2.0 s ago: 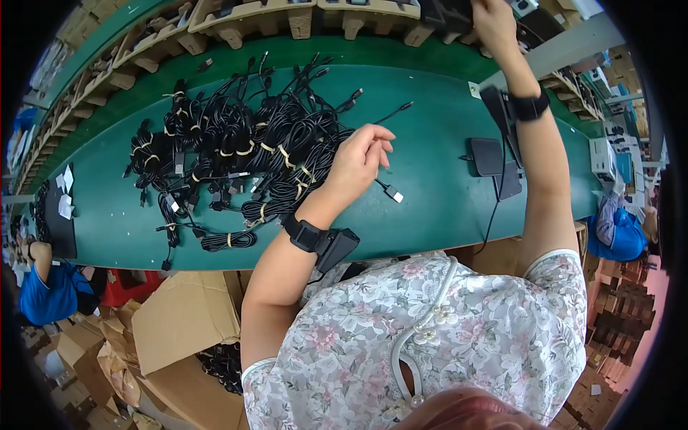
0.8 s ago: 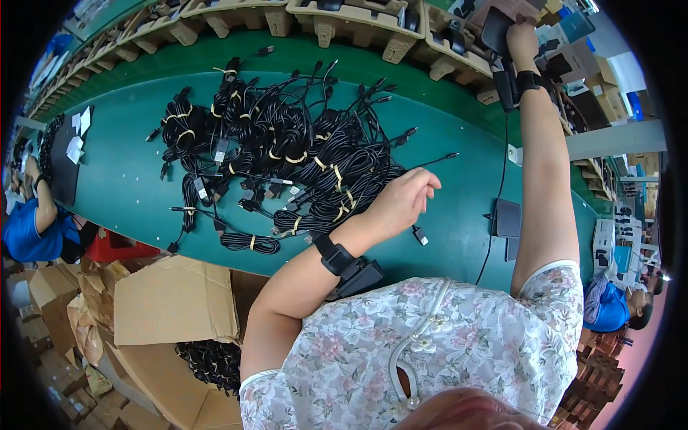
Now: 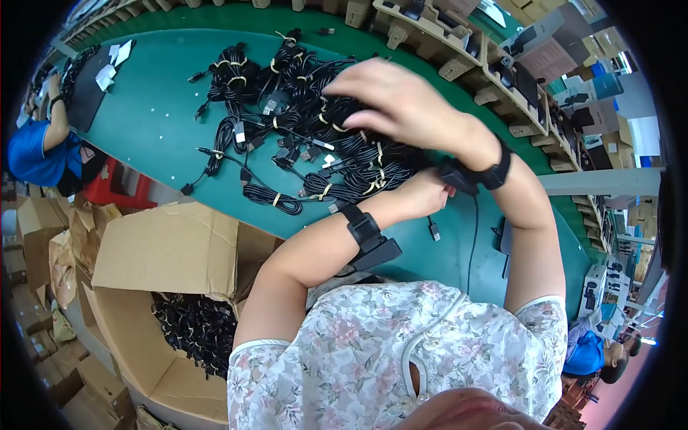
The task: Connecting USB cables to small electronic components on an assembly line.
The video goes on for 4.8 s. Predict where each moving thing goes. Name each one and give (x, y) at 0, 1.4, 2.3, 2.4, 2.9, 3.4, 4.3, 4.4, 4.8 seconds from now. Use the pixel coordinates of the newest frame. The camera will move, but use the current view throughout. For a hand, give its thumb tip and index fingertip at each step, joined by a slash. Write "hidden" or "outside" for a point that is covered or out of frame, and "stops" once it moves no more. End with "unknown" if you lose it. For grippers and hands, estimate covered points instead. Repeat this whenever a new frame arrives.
flat black pad device: (505, 236) (505, 236) (505, 236) (505, 236) (505, 236) (505, 236) (465, 195) (472, 191) (472, 154)
coiled black USB cable: hidden (534, 68) (514, 77) (515, 77) (515, 79) hidden hidden hidden hidden
left hand: (447, 189)/(456, 191) (448, 183)/(453, 162) (445, 190)/(452, 172) (445, 191)/(453, 174) (446, 196)/(454, 180) (441, 183)/(448, 174) (444, 208)/(447, 180) (448, 200)/(445, 172) (446, 192)/(443, 171)
right hand: (359, 113)/(348, 85) (541, 89)/(539, 71) (515, 75)/(521, 76) (513, 76)/(517, 72) (519, 83)/(518, 72) (525, 91)/(526, 87) (472, 195)/(486, 177) (480, 193)/(491, 178) (494, 144)/(496, 138)

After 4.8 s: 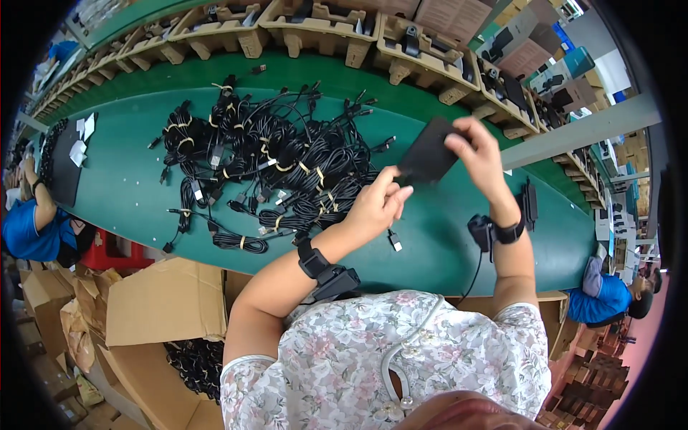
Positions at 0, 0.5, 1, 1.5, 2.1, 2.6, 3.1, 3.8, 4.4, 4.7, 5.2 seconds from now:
flat black pad device: (429, 153) (460, 48) (490, 66) (525, 93) stops
coiled black USB cable: hidden hidden hidden hidden (311, 171) (310, 174) (428, 148) (468, 114) (461, 56) (457, 38) (460, 47)
left hand: (411, 201)/(404, 179) (410, 204)/(408, 182) (417, 197)/(414, 178) (421, 202)/(412, 203) (421, 185)/(424, 167) (424, 200)/(430, 178) (408, 174)/(411, 159) (401, 187)/(405, 161) (403, 202)/(412, 184) (403, 203)/(412, 186) (407, 205)/(416, 190)
right hand: (451, 135)/(451, 128) (477, 27)/(476, 26) (412, 39)/(412, 30) (301, 174)/(288, 147) (319, 179)/(307, 161) (332, 203)/(308, 172) (433, 168)/(426, 141) (463, 117)/(464, 102) (473, 48)/(475, 50) (469, 45)/(470, 47) (460, 50)/(463, 50)

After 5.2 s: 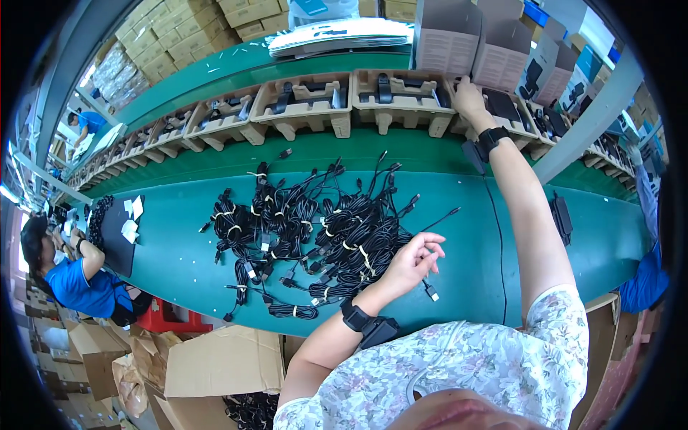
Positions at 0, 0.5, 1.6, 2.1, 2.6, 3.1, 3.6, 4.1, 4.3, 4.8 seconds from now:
flat black pad device: hidden hidden (546, 214) (481, 257) (489, 155) (462, 77) (453, 117) stops
flat black pad device: hidden hidden (526, 210) (498, 218) (454, 231) stops
coiled black USB cable: hidden hidden hidden hidden hidden hidden hidden hidden (347, 214) (425, 200)
left hand: (436, 257)/(441, 241) (431, 256)/(436, 241) (422, 247)/(426, 236) (432, 250)/(430, 228) (427, 241)/(428, 226) (430, 248)/(431, 233) (436, 244)/(437, 231) (433, 244)/(439, 242) (433, 241)/(437, 229) (412, 221)/(428, 224)
right hand: (458, 88)/(460, 86) (460, 87)/(458, 84) (527, 213)/(544, 205) (456, 236)/(456, 227) (474, 120)/(469, 113) (458, 55)/(454, 52) (414, 104)/(409, 93) (347, 235)/(338, 222) (357, 215)/(357, 205) (434, 207)/(435, 201)

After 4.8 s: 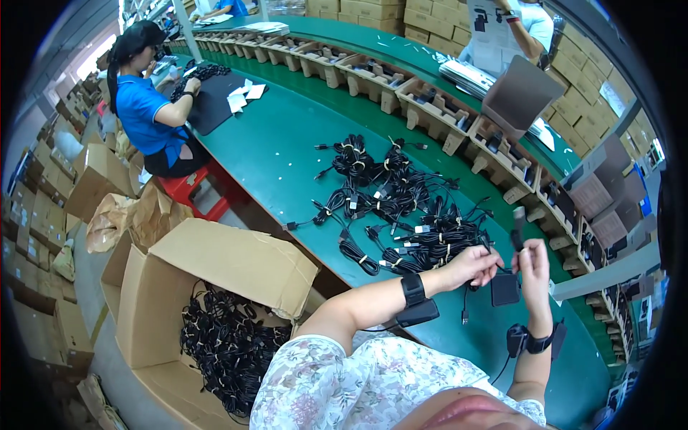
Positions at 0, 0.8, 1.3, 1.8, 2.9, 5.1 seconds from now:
flat black pad device: (504, 289) (504, 289) (504, 289) (504, 289) (504, 289) (549, 182)
coiled black USB cable: (517, 241) (565, 192) (552, 175) (553, 182) hidden hidden
left hand: (495, 252)/(501, 263) (487, 278)/(495, 261) (486, 281)/(494, 267) (485, 281)/(493, 272) (484, 278)/(491, 273) (479, 283)/(486, 282)
right hand: (521, 249)/(522, 246) (564, 191)/(565, 190) (552, 177)/(554, 178) (554, 185)/(556, 178) (503, 297)/(509, 256) (555, 185)/(561, 183)

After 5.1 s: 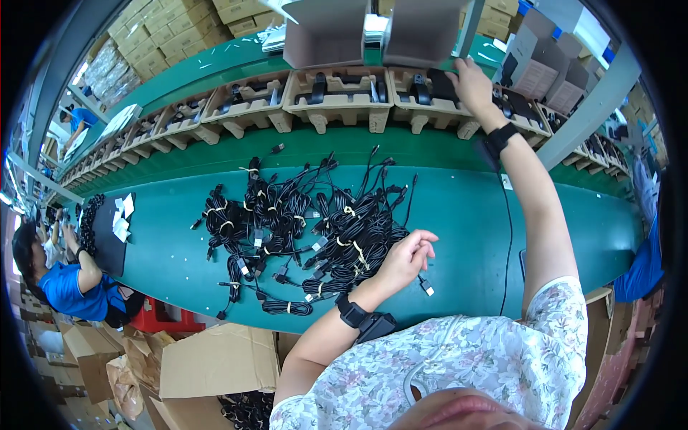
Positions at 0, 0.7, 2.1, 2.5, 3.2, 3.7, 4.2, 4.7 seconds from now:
flat black pad device: (442, 85) hidden (502, 112) stops
coiled black USB cable: hidden hidden hidden (378, 208) (418, 235) (474, 149) (468, 84) (462, 80)
open gray product box: (423, 32) (420, 20) (473, 71) stops
left hand: (427, 248)/(436, 240) (429, 246)/(438, 238) (431, 246)/(435, 251) (433, 243)/(435, 243) (425, 228)/(434, 233) (418, 227)/(433, 228) (423, 236)/(435, 239) (424, 238)/(435, 242)
right hand: (453, 81)/(459, 74) (403, 35)/(399, 26) (356, 218)/(363, 207) (380, 206)/(379, 204) (447, 241)/(441, 218) (465, 161)/(469, 152) (475, 86)/(476, 85) (457, 84)/(464, 88)

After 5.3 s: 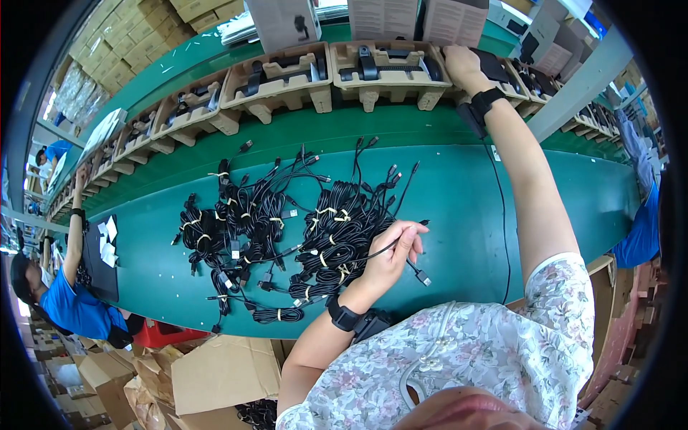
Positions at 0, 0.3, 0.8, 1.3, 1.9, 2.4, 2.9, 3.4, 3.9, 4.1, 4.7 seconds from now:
flat black pad device: hidden hidden (537, 186) (479, 188) (444, 189) (463, 37) (472, 46) (464, 64) stops
flat black pad device: hidden hidden (532, 192) (469, 191) (477, 201) (485, 213) stops
coiled black USB cable: hidden hidden hidden hidden hidden hidden hidden (357, 184) (337, 176) (401, 162) (414, 155)
left hand: (414, 230)/(423, 233) (415, 224)/(423, 219) (417, 227)/(422, 239) (412, 225)/(417, 224) (420, 215)/(415, 199) (436, 240)/(433, 213) (438, 241)/(434, 215) (437, 237)/(441, 223) (438, 229)/(440, 214) (413, 219)/(418, 204) (412, 219)/(407, 195)
right hand: (447, 53)/(447, 52) (456, 62)/(452, 57) (530, 188)/(540, 171) (470, 204)/(479, 174) (448, 177)/(449, 162) (462, 14)/(460, 8) (467, 28)/(462, 23) (350, 155)/(343, 149) (347, 197)/(345, 180) (392, 176)/(380, 173) (431, 172)/(424, 150)

